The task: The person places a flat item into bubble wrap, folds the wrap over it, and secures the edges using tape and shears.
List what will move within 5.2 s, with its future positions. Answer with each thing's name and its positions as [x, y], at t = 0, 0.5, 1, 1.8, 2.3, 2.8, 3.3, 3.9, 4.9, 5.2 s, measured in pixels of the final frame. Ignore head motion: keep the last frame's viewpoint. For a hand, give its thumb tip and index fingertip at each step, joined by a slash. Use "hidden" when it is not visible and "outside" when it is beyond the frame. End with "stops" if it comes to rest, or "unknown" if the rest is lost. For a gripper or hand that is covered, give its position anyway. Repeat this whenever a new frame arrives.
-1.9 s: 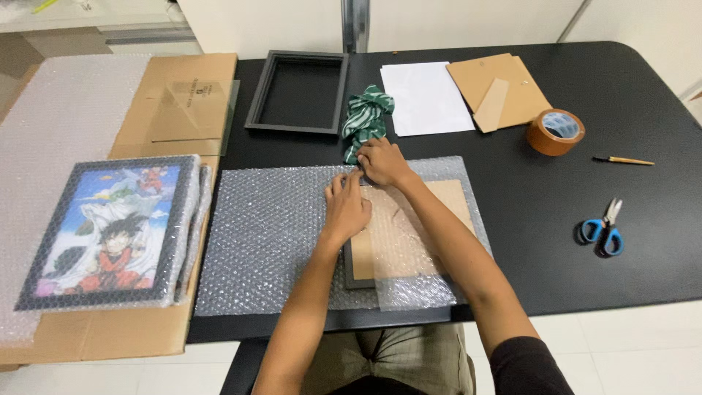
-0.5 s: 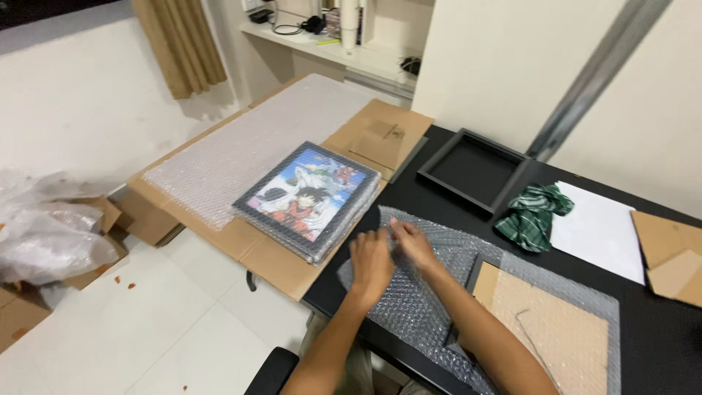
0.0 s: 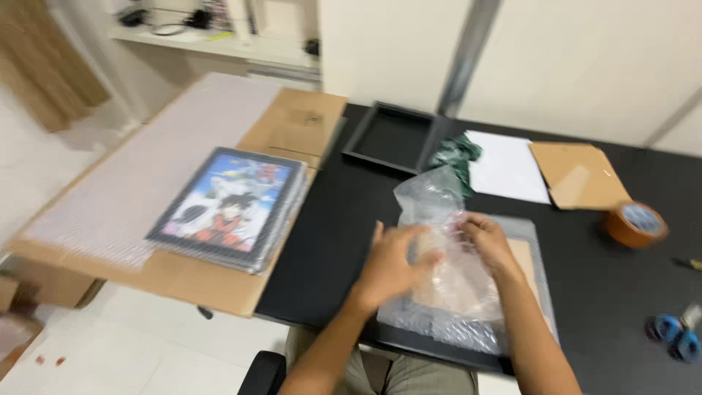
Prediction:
clear bubble wrap sheet: [461, 263] [479, 279] [475, 279] [475, 256] [478, 261] [469, 261] stops
picture frame with brown backing: [466, 276] [466, 276] [476, 277] [471, 259] stops
brown tape roll: [635, 225] [635, 225] [635, 225] [635, 225] [635, 225] [635, 225] [635, 225] [632, 239] [468, 197] [468, 200]
left hand: [441, 254]/[426, 230] [445, 277]/[448, 263] [429, 244]/[414, 228] [453, 314]/[464, 292] [472, 329]/[470, 304] [499, 273]/[496, 237] [569, 265]/[586, 256] [594, 264]/[602, 251] [463, 205]/[465, 197] [467, 223]/[463, 203]
right hand: [461, 226]/[453, 223] [531, 267]/[535, 255] [527, 273]/[544, 272] [512, 265]/[529, 249] [510, 262]/[525, 237] [499, 263]/[509, 237] [601, 252]/[608, 239] [614, 247]/[626, 244] [466, 221]/[483, 167] [473, 208]/[486, 176]

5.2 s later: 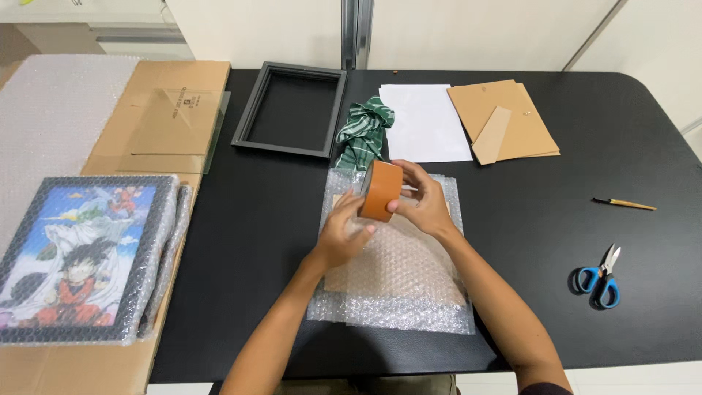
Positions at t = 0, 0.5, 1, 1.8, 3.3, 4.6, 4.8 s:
brown tape roll: [381, 191] [367, 201] [364, 193] [358, 191] [380, 202] [525, 280] [534, 286]
left hand: [379, 228]/[374, 200] [367, 217]/[369, 188] [370, 221]/[360, 183] [369, 223]/[355, 191] [380, 229]/[358, 187] [554, 259]/[549, 255] [560, 267]/[572, 251]
right hand: [383, 207]/[395, 160] [370, 234]/[374, 173] [376, 205]/[385, 179] [385, 200]/[384, 197] [396, 203]/[401, 207] [562, 267]/[557, 267] [571, 277]/[567, 276]

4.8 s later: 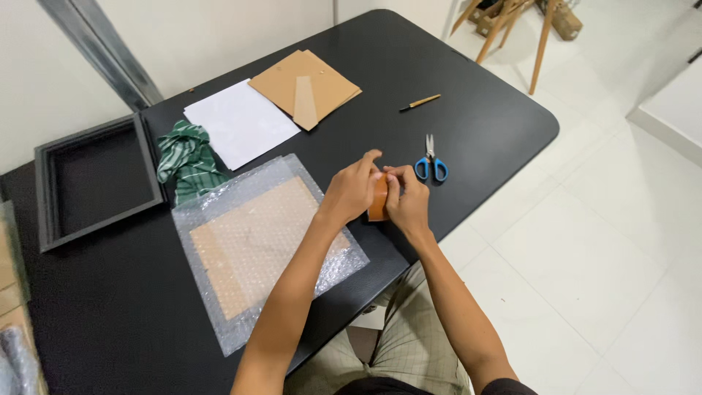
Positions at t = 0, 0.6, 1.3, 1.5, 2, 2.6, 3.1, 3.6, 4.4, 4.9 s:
brown tape roll: [378, 197] [384, 195] [383, 195] [383, 194] [403, 199] [393, 202] stops
blue-handled scissors: [430, 160] [430, 160] [430, 160] [430, 160] [430, 169] [446, 173] [433, 195] [427, 192] stops
left hand: [378, 173]/[380, 157] [383, 172]/[383, 176] [386, 170]/[385, 174] [387, 168]/[384, 173] [406, 172]/[405, 177] [401, 175]/[399, 178] [397, 198]/[400, 179] [396, 201]/[398, 179] [398, 203]/[399, 181] [399, 202]/[395, 167]
right hand: [391, 175]/[389, 176] [397, 171]/[394, 173] [394, 174]/[391, 174] [394, 170]/[393, 169] [425, 184]/[437, 179] [458, 189]/[461, 175] [451, 208]/[441, 186] [445, 201]/[432, 187] [446, 197]/[433, 190] [445, 205]/[436, 187]

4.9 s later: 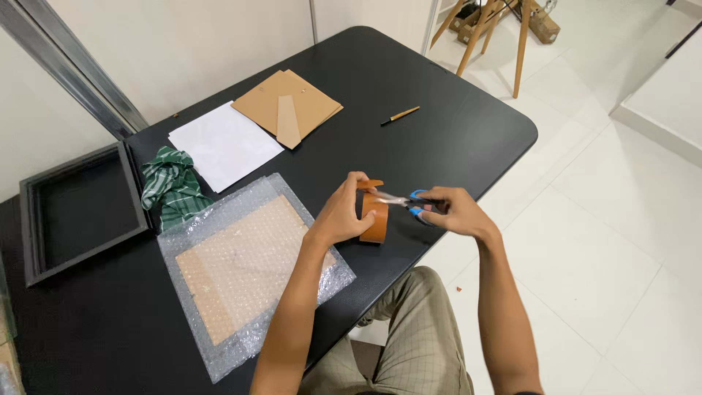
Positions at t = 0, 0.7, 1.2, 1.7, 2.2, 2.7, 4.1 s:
brown tape roll: [374, 217] [374, 207] [363, 188] stops
small strip of brown tape: [371, 183] [343, 170] [318, 178] [279, 208] [274, 173] [277, 170] [288, 164]
left hand: [375, 215]/[369, 181] [367, 189]/[341, 171] [318, 195]/[313, 178] [276, 234]/[277, 208] [261, 248]/[252, 229] [272, 233]/[268, 219] [277, 234]/[283, 217]
right hand: [422, 215]/[412, 198] [405, 197]/[402, 201] [352, 206]/[351, 196] [286, 202]/[285, 200] [284, 174]/[283, 173] [285, 189]/[285, 171] [289, 191]/[295, 164]

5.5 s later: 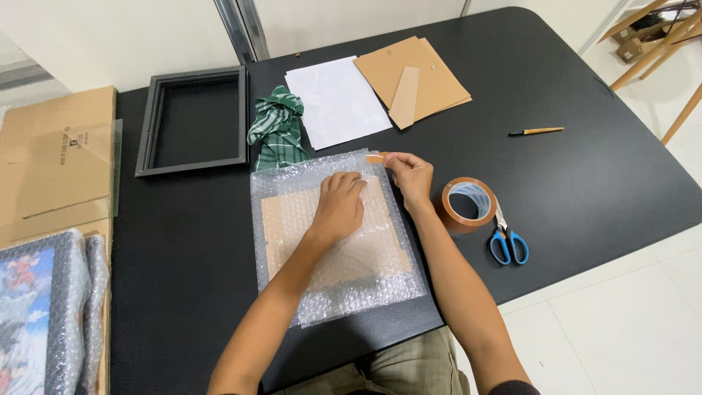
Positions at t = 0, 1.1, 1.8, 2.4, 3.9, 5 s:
small strip of brown tape: [375, 159] [370, 164] [373, 165] [387, 201] [381, 210] [383, 213]
left hand: [359, 201]/[366, 184] [360, 203]/[371, 182] [360, 203]/[364, 178] [360, 242]/[354, 223] [377, 248]/[376, 219] [383, 240]/[377, 211]
right hand: [385, 156]/[388, 153] [381, 164]/[380, 160] [385, 165]/[384, 161] [399, 202]/[398, 199] [393, 210]/[392, 207] [395, 205]/[406, 198]

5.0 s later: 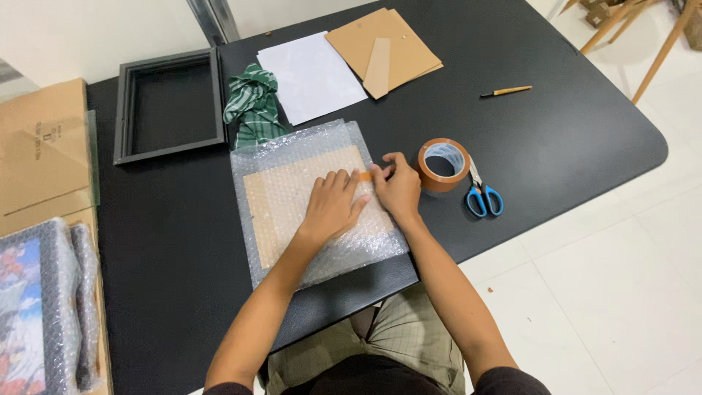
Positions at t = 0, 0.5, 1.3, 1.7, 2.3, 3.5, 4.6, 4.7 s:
brown tape roll: [443, 165] [440, 164] [442, 202] [440, 203] [440, 204] [439, 198] [446, 198] [446, 198]
blue-handled scissors: [480, 190] [480, 190] [480, 190] [480, 190] [480, 190] [480, 190] [497, 203] [491, 202]
left hand: [365, 200]/[358, 174] [411, 204]/[403, 175] [437, 228]/[447, 182] [439, 209]/[444, 188] [446, 185]/[446, 183] [456, 185]/[454, 175] [443, 215]/[455, 183] [443, 215]/[456, 184]
right hand: [375, 168]/[385, 160] [433, 190]/[431, 175] [449, 212]/[470, 181] [444, 211]/[455, 189] [460, 191]/[456, 192] [463, 188]/[462, 186] [510, 225]/[511, 198] [503, 222]/[503, 194]

